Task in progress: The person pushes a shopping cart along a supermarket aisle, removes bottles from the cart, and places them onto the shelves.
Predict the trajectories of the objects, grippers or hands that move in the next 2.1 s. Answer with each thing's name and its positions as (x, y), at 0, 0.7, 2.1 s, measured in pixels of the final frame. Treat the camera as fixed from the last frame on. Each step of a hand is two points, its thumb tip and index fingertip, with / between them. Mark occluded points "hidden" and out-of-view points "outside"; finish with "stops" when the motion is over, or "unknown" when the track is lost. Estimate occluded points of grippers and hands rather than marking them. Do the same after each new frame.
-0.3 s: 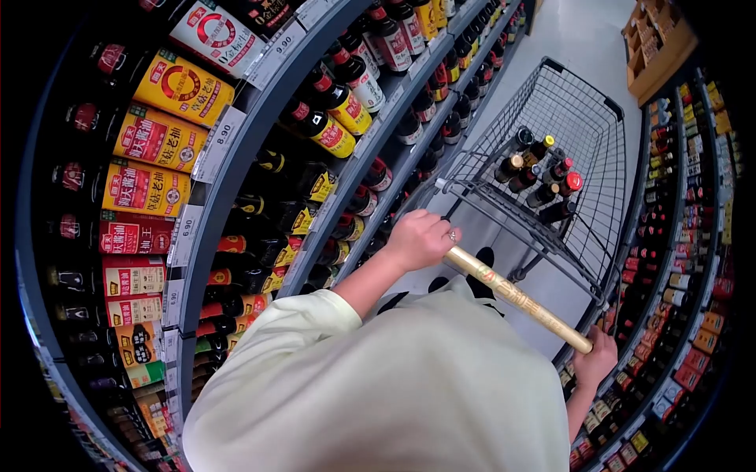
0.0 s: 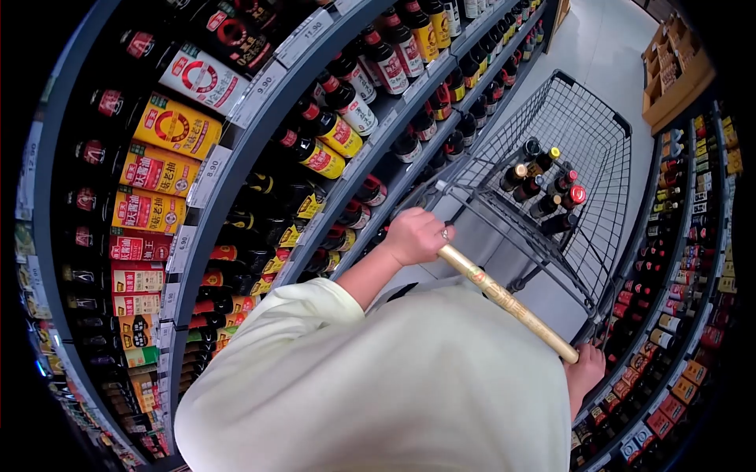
wire shopping cart with gold handle: (537, 205) (567, 157) (566, 114)
left hand: (443, 237)/(445, 236) (474, 178)/(475, 177) (494, 137)/(497, 136)
right hand: (575, 353)/(579, 348) (606, 294)/(611, 291) (632, 241)/(638, 232)

